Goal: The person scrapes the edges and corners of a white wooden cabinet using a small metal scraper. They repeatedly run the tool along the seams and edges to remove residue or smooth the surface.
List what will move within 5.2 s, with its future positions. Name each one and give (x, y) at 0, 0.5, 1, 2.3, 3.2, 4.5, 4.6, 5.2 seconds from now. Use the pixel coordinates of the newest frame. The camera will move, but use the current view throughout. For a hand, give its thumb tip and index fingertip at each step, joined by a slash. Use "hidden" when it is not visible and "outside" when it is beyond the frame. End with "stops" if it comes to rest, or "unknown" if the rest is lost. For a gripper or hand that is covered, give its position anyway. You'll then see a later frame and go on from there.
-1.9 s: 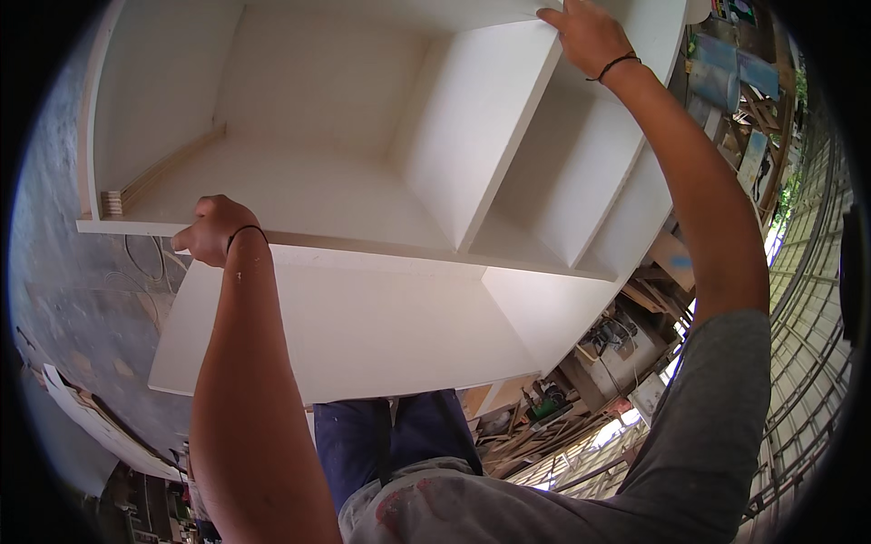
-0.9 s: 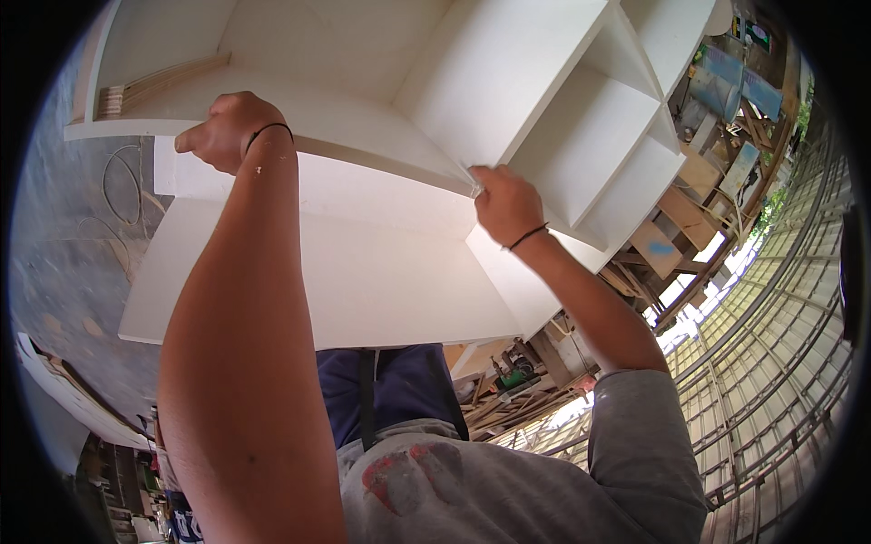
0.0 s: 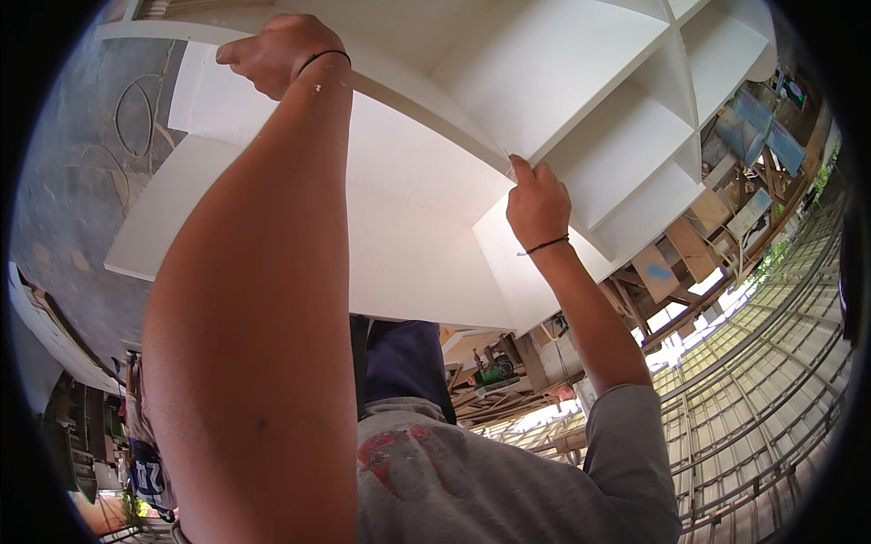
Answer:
small metal scraper blade: (512, 159) (529, 138) (562, 102) hidden (655, 19) (655, 27) (663, 25) (544, 115)
right hand: (522, 185)/(514, 160) (534, 163)/(530, 138) (572, 126)/(568, 104) (591, 112)/(586, 99) (683, 35)/(659, 20) (659, 49)/(643, 33) (668, 49)/(652, 33) (577, 110)/(566, 103)

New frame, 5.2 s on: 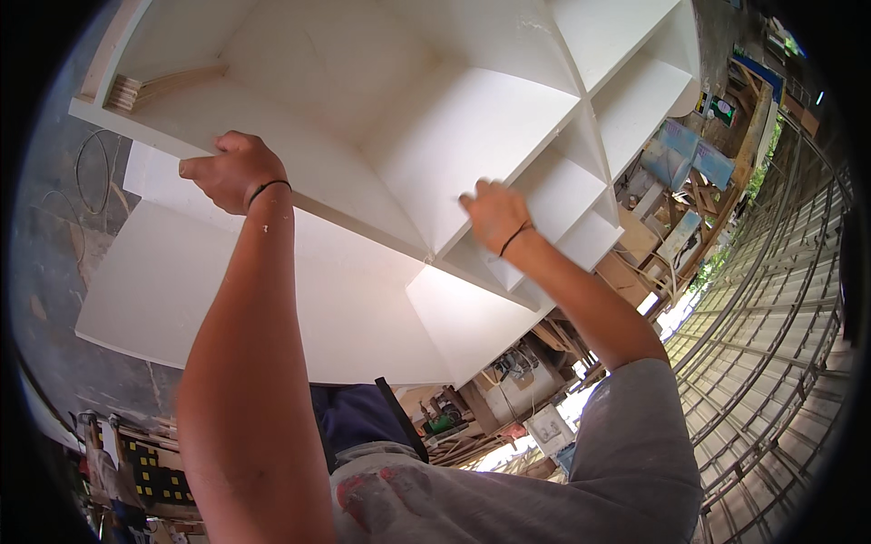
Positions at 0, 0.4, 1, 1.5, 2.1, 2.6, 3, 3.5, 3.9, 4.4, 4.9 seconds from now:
small metal scraper blade: (460, 201) (465, 190) (431, 248) (466, 210) (430, 233) (461, 229) (480, 227) (501, 224) (491, 223) stops
left hand: (222, 145)/(209, 163) (224, 143)/(210, 162) (229, 131)/(202, 156) (227, 122)/(200, 140) (224, 127)/(205, 138) (223, 128)/(202, 140) (222, 125)/(200, 137) (226, 115)/(194, 138) (377, 218)/(360, 184) (438, 207)/(415, 226) (455, 227)/(443, 197)
right hand: (489, 194)/(481, 187) (483, 206)/(477, 197) (444, 252)/(438, 234) (470, 240)/(464, 220) (452, 251)/(443, 233) (461, 235)/(457, 226) (445, 247)/(444, 236) (489, 233)/(497, 225) (484, 236)/(491, 226) stops

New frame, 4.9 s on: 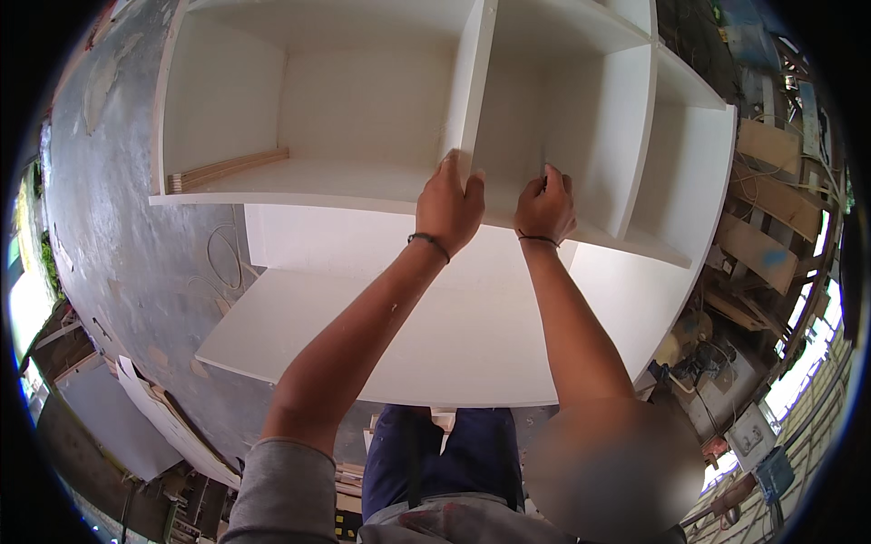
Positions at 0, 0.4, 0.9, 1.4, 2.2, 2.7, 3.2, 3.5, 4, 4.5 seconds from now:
small metal scraper blade: (544, 160) (537, 165) (532, 168) (548, 167) (558, 77) (476, 128) (487, 102) (487, 8) (488, 81) (491, 30)
left hand: (475, 171)/(453, 150) (486, 6)/outside (475, 15)/(475, 7) (298, 166)/(258, 185) (285, 195)/(278, 217) stops
right hand: (542, 182)/(546, 170) (534, 185)/(539, 173) (534, 186)/(539, 175) (542, 183)/(551, 164) (562, 79)/(559, 70) (489, 120)/(506, 114) (507, 74)/(514, 71) (497, 15)/(513, 11) (503, 51)/(511, 47) (507, 6)/(513, 7)

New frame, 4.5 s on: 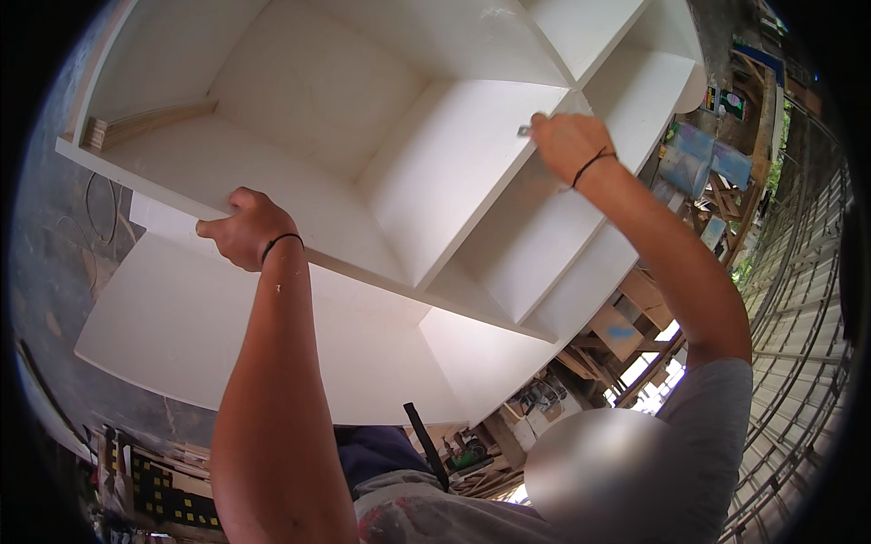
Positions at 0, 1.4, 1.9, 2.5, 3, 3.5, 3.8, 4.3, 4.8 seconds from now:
small metal scraper blade: (525, 131) (549, 109) (579, 88) (575, 87) (562, 99) (576, 87) (578, 85) (479, 194) (477, 191)
right hand: (559, 125)/(559, 124) (568, 105)/(580, 105) (583, 85)/(596, 86) (589, 89)/(593, 87) (581, 97)/(594, 97) (585, 88)/(596, 89) (594, 85)/(595, 82) (505, 187)/(517, 187) (516, 176)/(517, 172)

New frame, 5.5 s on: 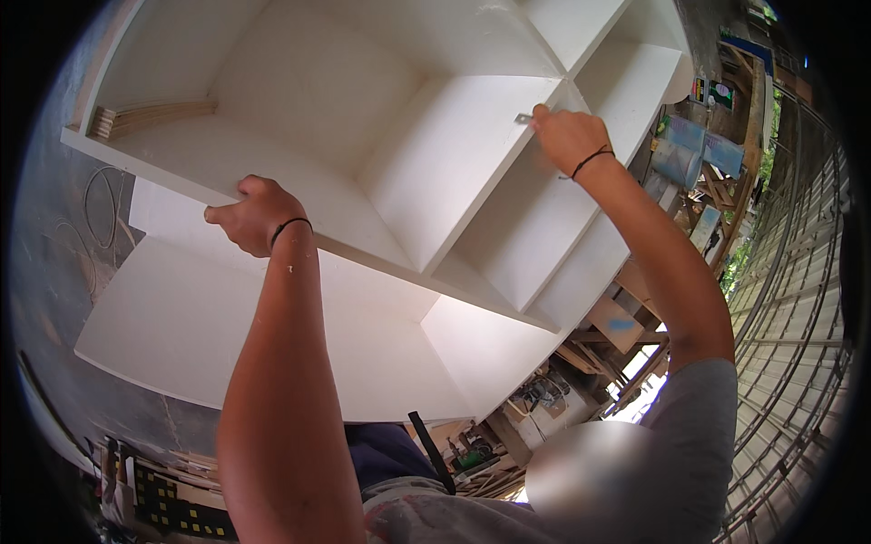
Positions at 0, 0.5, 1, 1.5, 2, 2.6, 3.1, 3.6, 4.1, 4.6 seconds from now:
small metal scraper blade: (524, 118) (515, 248) (496, 250) (494, 254) (492, 252) (495, 254) (511, 241) (528, 228) (562, 77) (564, 84)
left hand: (244, 189)/(226, 209) (247, 185)/(228, 201) (233, 159)/(184, 169) (542, 62)/(525, 74) (537, 59)/(539, 70) (533, 76)/(532, 67) (321, 103)/(264, 91) (233, 189)/(222, 206) (240, 191)/(228, 214) (242, 198)/(230, 222)
right hand: (554, 113)/(561, 113) (519, 254)/(521, 254) (496, 259)/(493, 261) (490, 264)/(490, 265) (490, 264)/(490, 265) (492, 264)/(491, 265) (495, 263)/(495, 263) (529, 231)/(525, 231) (583, 86)/(580, 83) (586, 91)/(582, 91)

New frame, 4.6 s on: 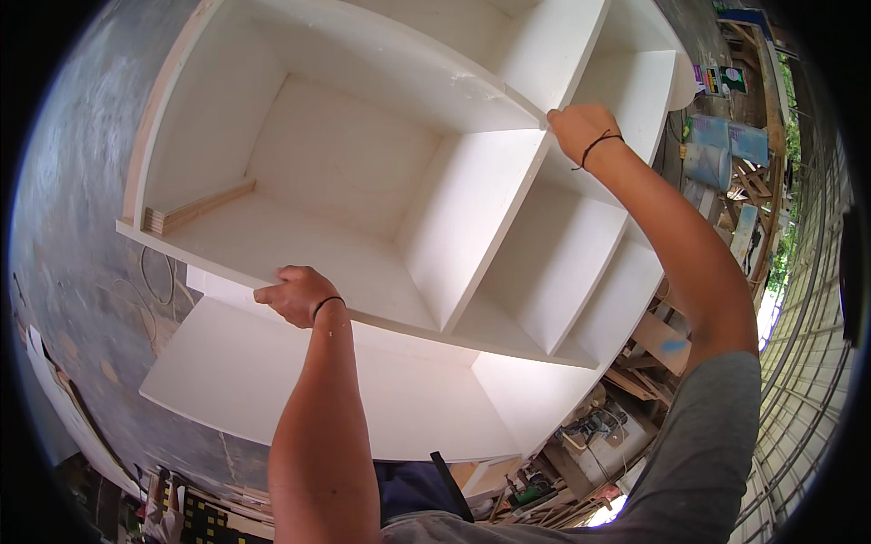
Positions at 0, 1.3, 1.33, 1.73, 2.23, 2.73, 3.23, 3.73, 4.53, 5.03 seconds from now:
small metal scraper blade: (547, 124) (554, 121) (551, 118) (550, 121) (535, 123) (493, 222) (446, 323) (477, 315) (455, 416) (450, 415)
left hand: (279, 274)/(272, 293) (282, 266)/(276, 286) (282, 267)/(275, 285) (282, 267)/(274, 285) (282, 268)/(272, 287) (284, 264)/(279, 280) (284, 257)/(269, 272) (292, 236)/(264, 251) (423, 311)/(419, 300) (459, 337)/(469, 315)
right hand: (569, 126)/(567, 126) (568, 122)/(563, 120) (567, 121)/(561, 120) (566, 125)/(558, 124) (565, 127)/(547, 123) (461, 309)/(452, 307) (454, 330)/(444, 317) (473, 333)/(479, 316) (452, 426)/(456, 418) (448, 426)/(452, 418)

